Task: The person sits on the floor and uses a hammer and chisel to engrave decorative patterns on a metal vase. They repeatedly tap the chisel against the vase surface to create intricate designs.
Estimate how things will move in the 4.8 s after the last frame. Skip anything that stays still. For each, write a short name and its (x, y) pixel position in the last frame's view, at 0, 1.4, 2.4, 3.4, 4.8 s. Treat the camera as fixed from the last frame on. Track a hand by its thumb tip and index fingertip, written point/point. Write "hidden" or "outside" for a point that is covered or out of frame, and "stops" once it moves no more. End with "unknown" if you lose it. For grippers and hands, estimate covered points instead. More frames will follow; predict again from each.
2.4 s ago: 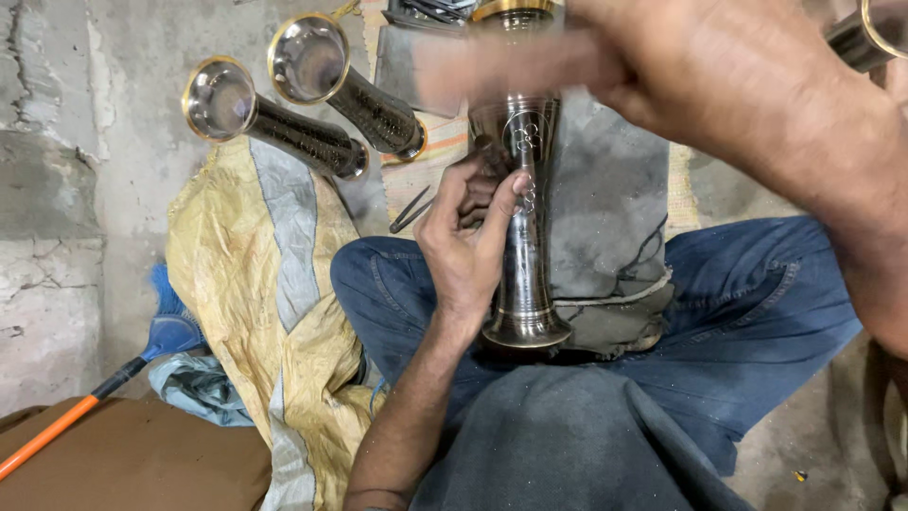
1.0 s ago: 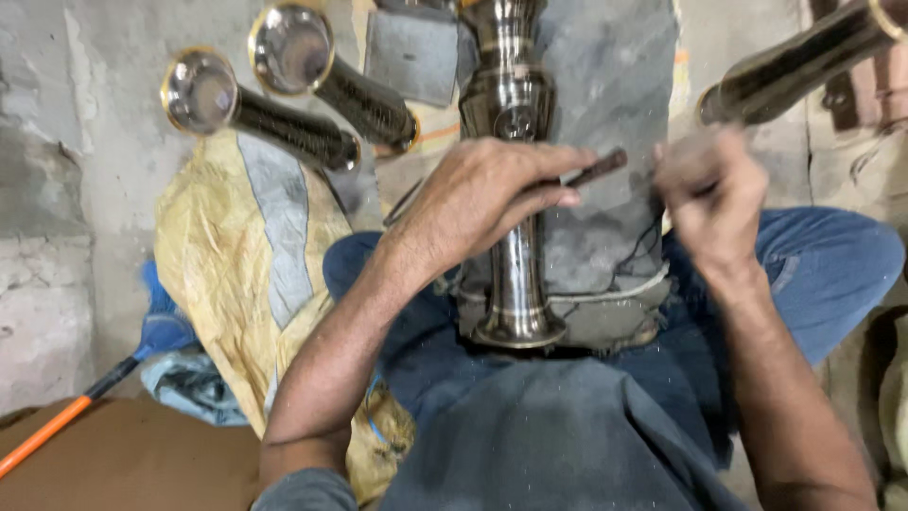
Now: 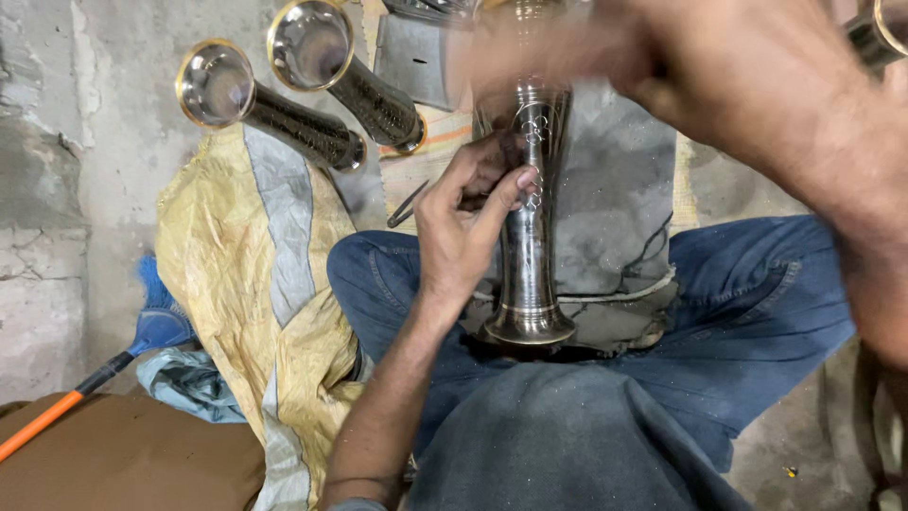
wooden block mallet: (567, 50) (661, 119) (762, 168) (646, 62) (648, 146)
small metal chisel: (514, 153) (548, 162) (592, 204) (545, 155) (530, 192)
left hand: (525, 176)/(511, 158) (555, 196)/(545, 147) (577, 229)/(601, 192) (549, 189)/(541, 146) (551, 213)/(559, 166)
right hand: (632, 80)/(635, 49) (664, 129)/(693, 109) (690, 171)/(714, 168) (656, 99)/(686, 70) (673, 135)/(694, 109)

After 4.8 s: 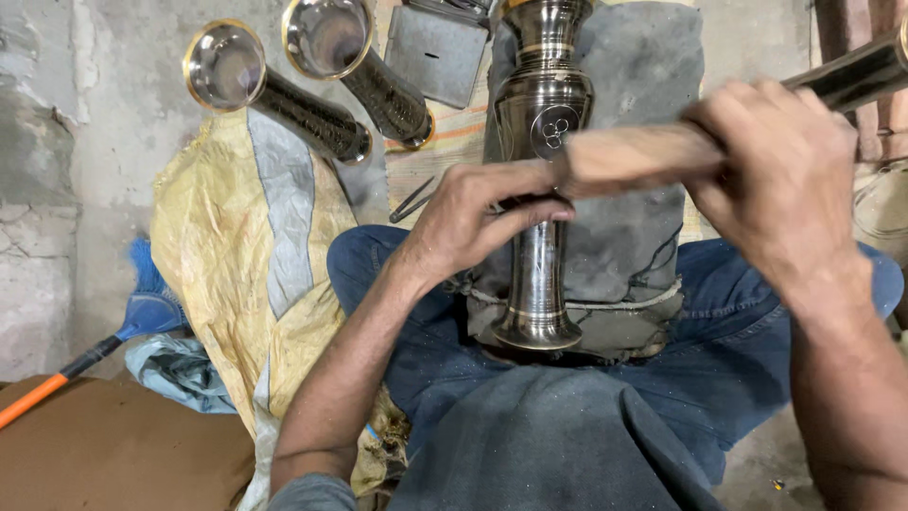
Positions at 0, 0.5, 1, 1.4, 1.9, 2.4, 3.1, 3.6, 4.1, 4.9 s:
wooden block mallet: (660, 156) (753, 196) (619, 59) (604, 50) (677, 135) (673, 151) (555, 79) (683, 101) (711, 190) (737, 150)
small metal chisel: (539, 196) (581, 218) (487, 157) (542, 150) (584, 166) (572, 186) (513, 175) (562, 164) (606, 204) (582, 166)
left hand: (559, 218)/(570, 171) (566, 240)/(595, 201) (493, 178)/(489, 151) (551, 189)/(539, 142) (577, 202)/(582, 150) (579, 207)/(587, 159) (534, 196)/(505, 159) (564, 206)/(558, 157) (591, 230)/(620, 191) (572, 202)/(588, 149)
right hand: (685, 146)/(709, 121) (686, 159)/(724, 162) (574, 141)/(642, 28) (561, 114)/outside (689, 163)/(706, 114) (687, 144)/(708, 135) (620, 104)/(605, 56) (681, 125)/(705, 94) (707, 167)/(735, 162) (716, 155)/(746, 139)

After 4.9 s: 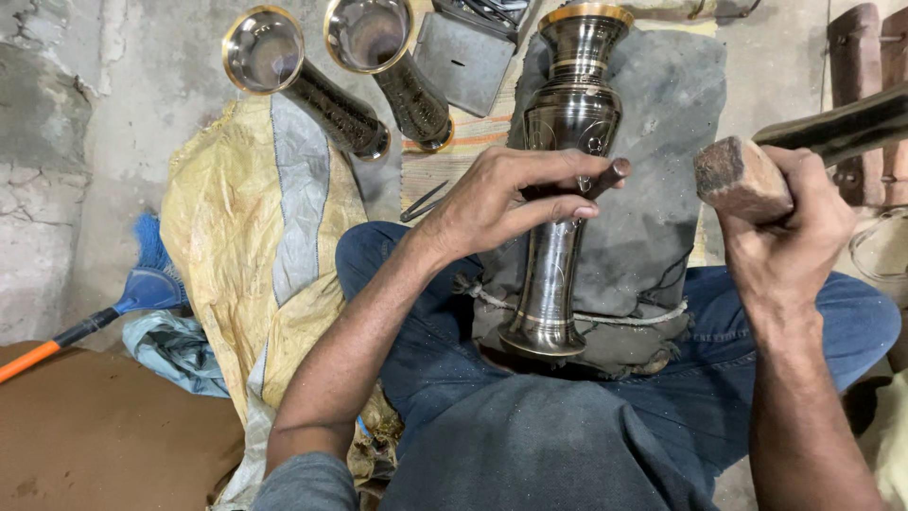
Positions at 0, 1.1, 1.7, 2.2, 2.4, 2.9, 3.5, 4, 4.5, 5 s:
wooden block mallet: (748, 182) (713, 116) (545, 62) (561, 26) (614, 50) (664, 138) (700, 225) (735, 249) (726, 230) (727, 238)
small metal chisel: (599, 182) (588, 182) (521, 190) (481, 197) (499, 184) (593, 180) (616, 211) (613, 242) (610, 195) (609, 215)
left hand: (585, 216)/(605, 167) (573, 217)/(582, 177) (538, 198)/(525, 167) (497, 198)/(480, 186) (516, 189)/(501, 161) (590, 214)/(588, 168) (594, 241)/(618, 201) (592, 258)/(623, 229) (591, 223)/(610, 184) (592, 238)/(619, 201)
right hand: (726, 184)/(757, 171) (714, 162)/(738, 139) (612, 98)/(604, 65) (559, 121)/(608, 13) (567, 122)/outside (668, 176)/(694, 127) (692, 227)/(721, 215) (689, 232)/(712, 245) (691, 215)/(721, 220) (703, 217)/(734, 223)

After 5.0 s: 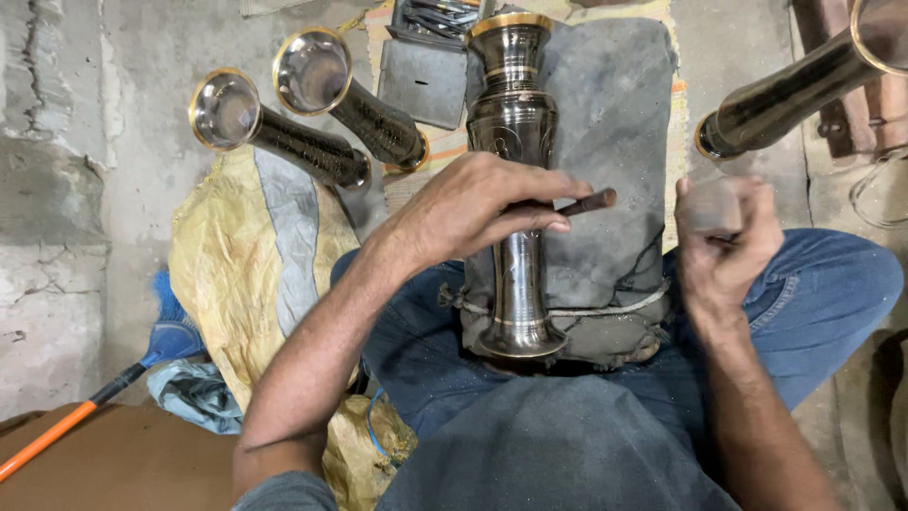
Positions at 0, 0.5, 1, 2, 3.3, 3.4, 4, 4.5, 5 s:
wooden block mallet: (717, 210) (650, 100) (494, 143) (667, 210) (453, 140) (437, 138) (427, 184) (485, 212) (474, 185)
small metal chisel: (579, 207) (535, 177) (487, 216) (566, 220) (479, 212) (479, 210) (480, 229) (497, 223) (515, 216)
left hand: (565, 233)/(587, 192) (534, 211)/(525, 167) (500, 216)/(476, 207) (553, 237)/(581, 206) (496, 211)/(480, 205) (494, 214)/(479, 208) (501, 225)/(483, 228) (511, 244)/(488, 233) (505, 221)/(501, 207)
right hand: (688, 193)/(722, 194) (642, 140)/(678, 115) (564, 103)/(530, 72) (677, 160)/(720, 160) (523, 85)/(510, 62) (518, 72)/(494, 52) (554, 103)/(474, 77) (597, 127)/(507, 98) (577, 114)/(516, 84)

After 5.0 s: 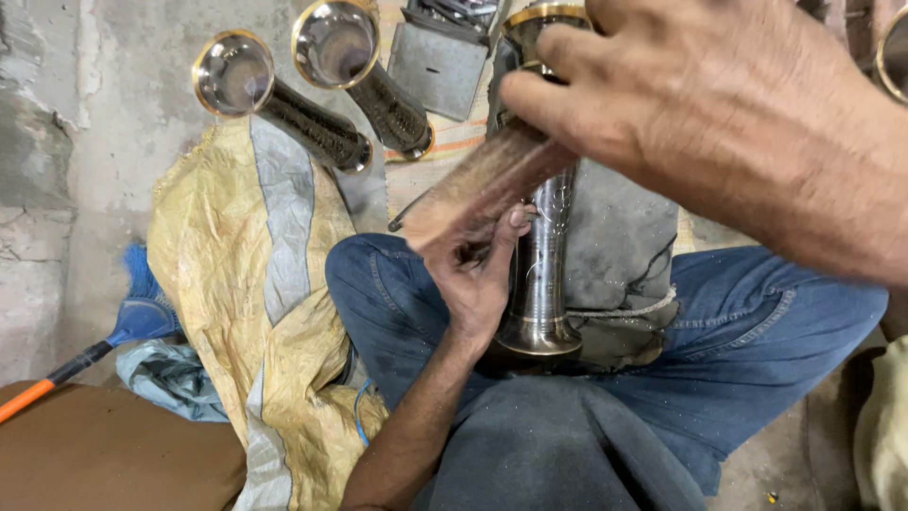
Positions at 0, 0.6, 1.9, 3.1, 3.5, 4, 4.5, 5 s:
wooden block mallet: (497, 177) (522, 149) (683, 146) (614, 92) (537, 83) (479, 84) (482, 92) (529, 62)
small metal chisel: (522, 213) (519, 206) (566, 170) (538, 165) (514, 162) (494, 185) (498, 183) (518, 164)
left hand: (513, 217)/(508, 203) (515, 207)/(489, 202) (567, 204)/(580, 160) (546, 190)/(538, 147) (528, 177)/(512, 138) (513, 187)/(487, 176) (519, 188)/(494, 181) (536, 184)/(516, 161)
right hand: (609, 114)/(552, 78) (626, 83)/(594, 57) (693, 137)/(719, 125) (676, 103)/(688, 67) (600, 63)/(587, 27) (560, 53)/(558, 33) (562, 55)/(536, 17) (624, 47)/(609, 19)

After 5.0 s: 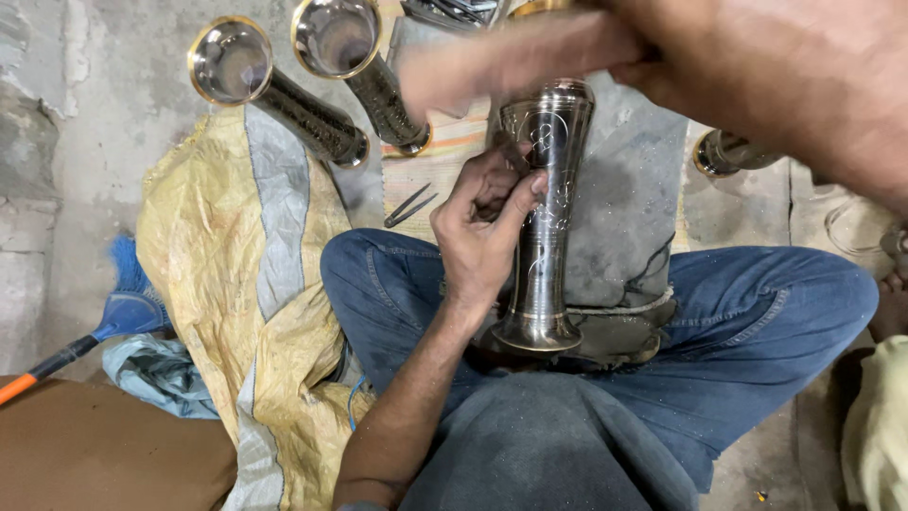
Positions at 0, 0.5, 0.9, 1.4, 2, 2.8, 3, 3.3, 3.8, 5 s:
wooden block mallet: (532, 57) (589, 68) (635, 85) (764, 188) (720, 53) (506, 23) (506, 34) (509, 70) (534, 37) (630, 103)
small metal chisel: (518, 160) (457, 157) (561, 148) (607, 198) (564, 144) (505, 158) (505, 162) (499, 161) (509, 147) (565, 132)
left hand: (536, 181)/(516, 158) (474, 160)/(456, 137) (557, 185)/(558, 137) (583, 214)/(619, 183) (558, 176)/(555, 128) (522, 168)/(506, 142) (521, 169)/(500, 147) (518, 169)/(495, 158) (527, 165)/(506, 140) (553, 171)/(556, 120)
right hand: (628, 44)/(613, 15) (638, 104)/(647, 55) (656, 111)/(665, 53) (718, 147)/(757, 138) (694, 101)/(726, 59) (579, 54)/(600, 25) unknown

